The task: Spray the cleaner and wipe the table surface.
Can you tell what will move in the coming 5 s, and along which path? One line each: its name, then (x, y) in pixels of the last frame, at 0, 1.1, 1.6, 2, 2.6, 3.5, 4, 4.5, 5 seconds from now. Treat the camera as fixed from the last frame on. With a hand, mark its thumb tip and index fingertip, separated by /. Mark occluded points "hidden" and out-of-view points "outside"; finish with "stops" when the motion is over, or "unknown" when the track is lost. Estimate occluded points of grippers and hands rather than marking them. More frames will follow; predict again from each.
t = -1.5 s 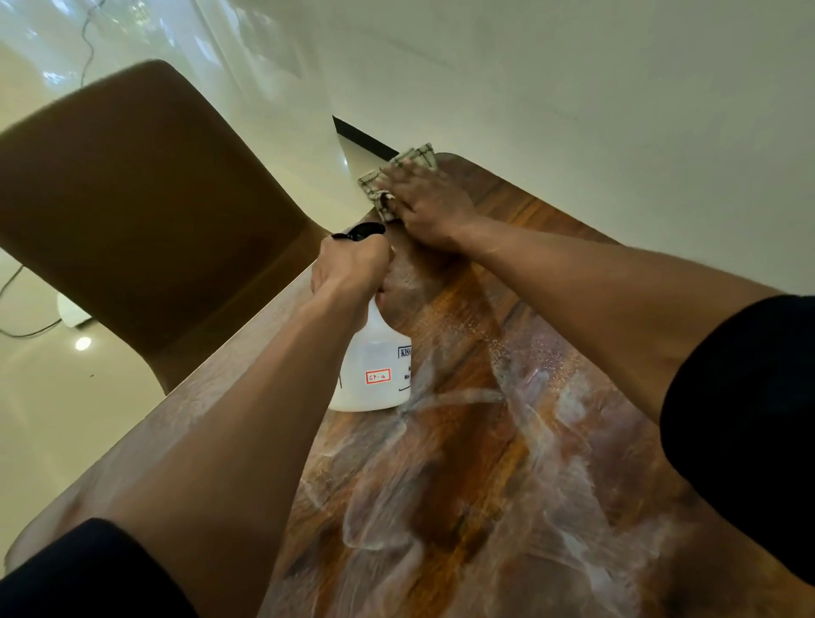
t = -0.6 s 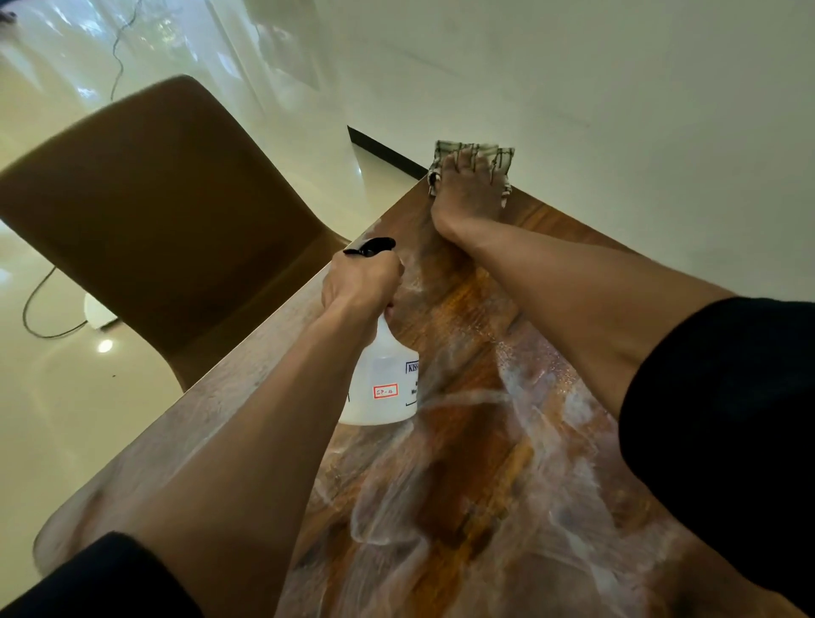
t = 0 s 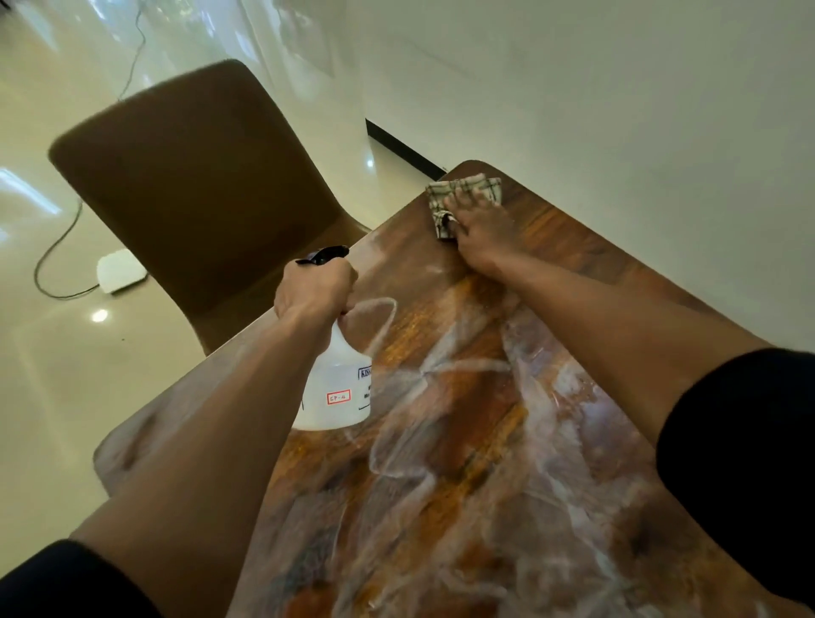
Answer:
white spray bottle with black nozzle: (336, 356) (341, 392) (356, 401) (383, 415) (330, 526) (271, 482) (234, 478) (239, 461) (223, 456)
checkered cloth: (465, 203) (411, 280) (420, 288) (579, 279) (406, 375) (369, 316) (289, 360) (338, 286) (336, 269)
left hand: (350, 277)/(350, 281) (352, 310)/(350, 317) (371, 326)/(371, 332) (405, 345)/(401, 338) (342, 436)/(340, 427) (274, 395)/(271, 389) (229, 399)/(245, 399) (235, 381)/(235, 379) (225, 363)/(225, 362)
right hand: (450, 218)/(445, 194) (411, 314)/(396, 283) (411, 325)/(400, 290) (554, 299)/(560, 268) (415, 418)/(391, 379) (366, 342)/(352, 305) (296, 404)/(263, 371) (317, 311)/(310, 277) (331, 287)/(319, 257)

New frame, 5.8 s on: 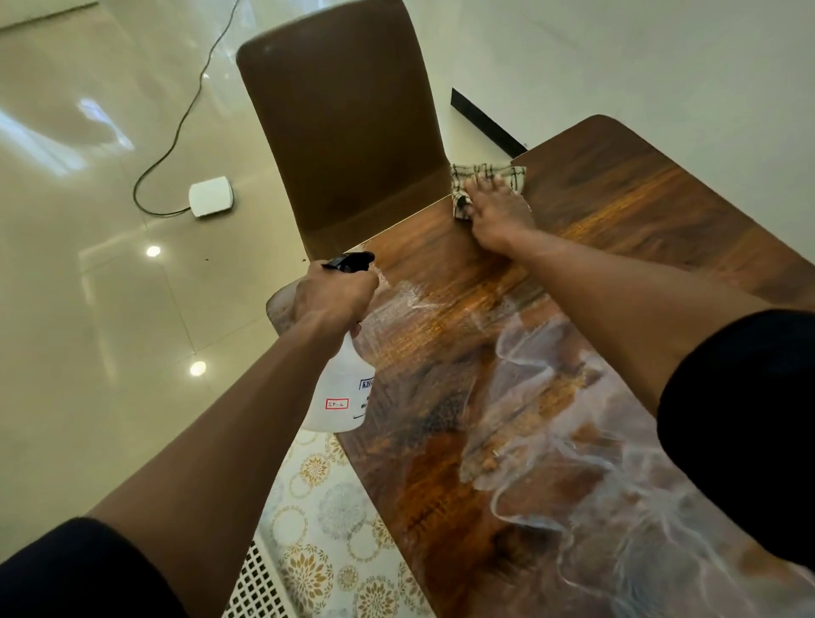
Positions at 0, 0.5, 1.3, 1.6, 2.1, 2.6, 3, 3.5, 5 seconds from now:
white spray bottle with black nozzle: (346, 359) (368, 365) (358, 449) (348, 485) (328, 478) (271, 455) (273, 448) (274, 444) (246, 445)
checkered cloth: (488, 190) (442, 256) (519, 297) (494, 322) (454, 305) (414, 300) (344, 340) (407, 282) (298, 290)
left hand: (367, 273)/(350, 276) (396, 281)/(389, 288) (384, 362)/(383, 374) (372, 395)/(373, 378) (348, 389)/(352, 377) (291, 373)/(293, 337) (295, 367)/(301, 351) (299, 360)/(302, 362) (260, 366)/(261, 365)
right hand: (470, 205)/(468, 176) (439, 282)/(425, 249) (514, 321)/(497, 284) (482, 349)/(466, 311) (448, 330)/(432, 292) (422, 329)/(400, 294) (347, 384)/(320, 345) (392, 309)/(380, 269) (300, 318)/(271, 285)

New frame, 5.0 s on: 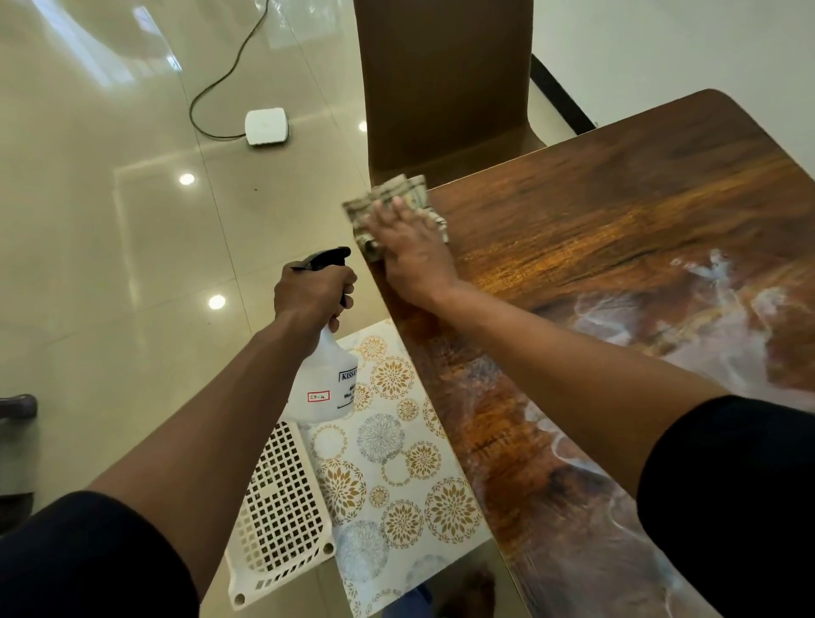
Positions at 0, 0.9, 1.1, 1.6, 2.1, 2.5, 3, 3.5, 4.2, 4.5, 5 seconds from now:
white spray bottle with black nozzle: (327, 350) (338, 357) (338, 367) (362, 417) (360, 422) (380, 462) (416, 542) (453, 586) outside outside outside
checkered cloth: (392, 214) (440, 229) (514, 203) (441, 324) (384, 246) (441, 353) (481, 366) (568, 351) (570, 420) (551, 517) (571, 593)
left hand: (348, 280)/(351, 278) (365, 279)/(369, 288) (369, 285)/(372, 291) (383, 322)/(382, 299) (375, 328)/(373, 321) (392, 371)/(396, 357) (431, 435)/(428, 420) (458, 479)/(467, 483) (461, 563)/(436, 528) (473, 580)/(465, 558) outside/(500, 599)
right hand: (390, 242)/(367, 205) (456, 262)/(429, 225) (502, 230)/(495, 189) (458, 370)/(426, 330) (387, 285)/(360, 243) (443, 411)/(423, 357) (465, 417)/(459, 367) (557, 389)/(542, 333) (558, 460)/(540, 406) (578, 579)/(538, 528) outside/(542, 602)

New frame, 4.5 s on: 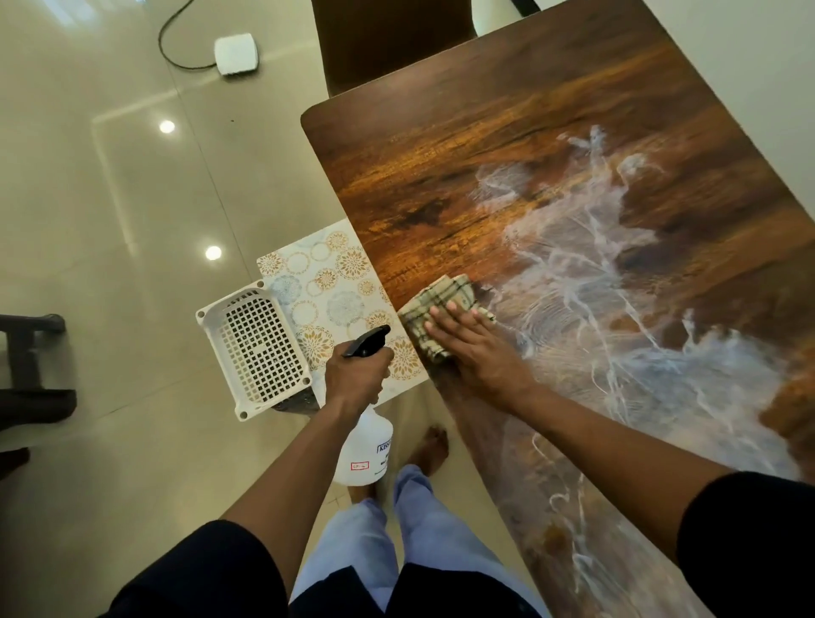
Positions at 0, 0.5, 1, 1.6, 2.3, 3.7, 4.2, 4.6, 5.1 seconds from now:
white spray bottle with black nozzle: (367, 418) (384, 440) (380, 470) (373, 485) (407, 524) outside outside outside outside
checkered cloth: (441, 312) (449, 353) (476, 364) (485, 401) (546, 510) outside outside outside (607, 593)
left hand: (385, 350)/(381, 340) (408, 377)/(407, 367) (423, 412)/(422, 408) (416, 430)/(417, 428) (456, 485)/(447, 476) outside/(556, 595) outside outside/(565, 611) (547, 584)/(538, 576)
right hand: (458, 350)/(431, 318) (444, 394)/(430, 360) (472, 405)/(456, 366) (475, 440)/(467, 396) (515, 540)/(529, 495) outside outside outside (553, 615)/(593, 576)

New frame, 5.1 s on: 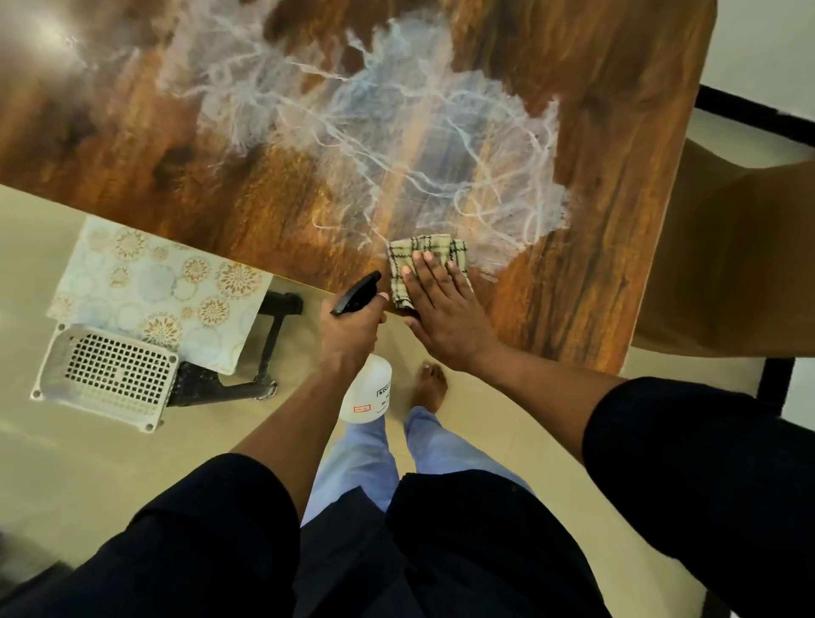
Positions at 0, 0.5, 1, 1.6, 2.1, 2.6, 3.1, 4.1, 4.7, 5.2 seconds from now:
white spray bottle with black nozzle: (371, 362) (307, 346) (251, 320) (251, 311) (301, 307) (363, 308) (403, 294) (433, 269) (452, 251) (446, 240)
checkered cloth: (428, 268) (387, 256) (270, 206) (367, 226) (478, 250) (453, 255) (526, 249) (613, 187) (600, 171) (502, 199)
left hand: (380, 297)/(361, 295) (310, 278)/(291, 280) (254, 251)/(247, 253) (273, 245)/(275, 250) (339, 235)/(344, 241) (412, 236)/(404, 260) (450, 215)/(437, 250) (480, 185)/(454, 221) (504, 157)/(467, 203) (496, 141)/(461, 178)
right hand: (409, 315)/(413, 267) (373, 308)/(376, 255) (251, 271)/(256, 209) (307, 277)/(355, 220) (435, 280)/(469, 244) (420, 297)/(444, 253) (485, 278)/(509, 240) (573, 203)/(599, 174) (570, 195)/(588, 159) (485, 234)/(478, 200)

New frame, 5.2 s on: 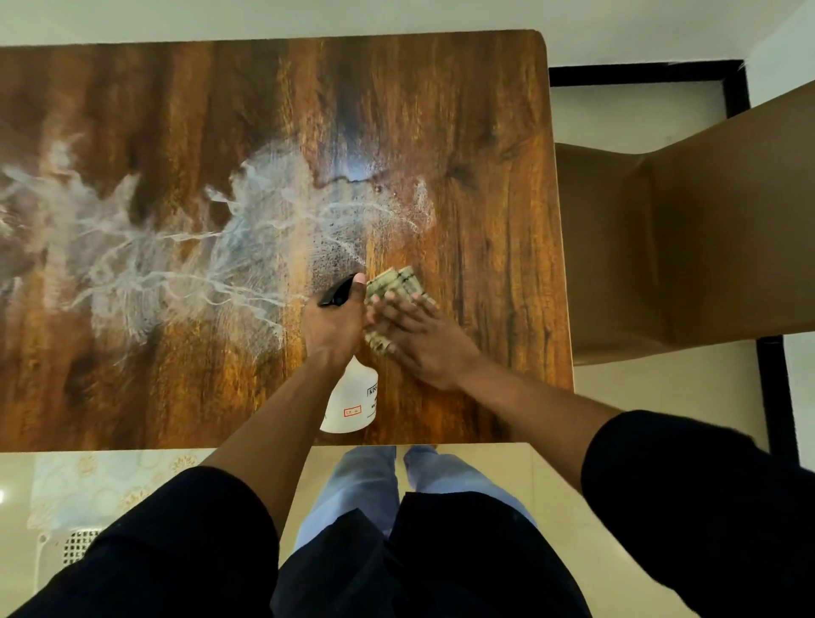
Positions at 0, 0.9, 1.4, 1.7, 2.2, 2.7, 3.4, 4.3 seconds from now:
white spray bottle with black nozzle: (353, 367) (322, 338) (299, 322) (284, 315) (264, 300) (232, 290) (201, 282) (188, 264)
checkered cloth: (396, 303) (450, 203) (429, 195) (393, 195) (407, 180) (359, 159) (318, 155) (272, 133)
left hand: (360, 268)/(353, 293) (333, 243)/(336, 274) (318, 229)/(318, 256) (299, 227)/(304, 253) (271, 214)/(279, 236) (230, 202)/(240, 225) (186, 181)/(211, 213) (188, 175)/(176, 199)
right hand: (389, 346)/(375, 310) (430, 231)/(435, 192) (418, 219)/(418, 186) (368, 223)/(378, 187) (381, 203)/(390, 166) (347, 188)/(342, 151) (299, 181)/(298, 145) (272, 163)/(260, 129)

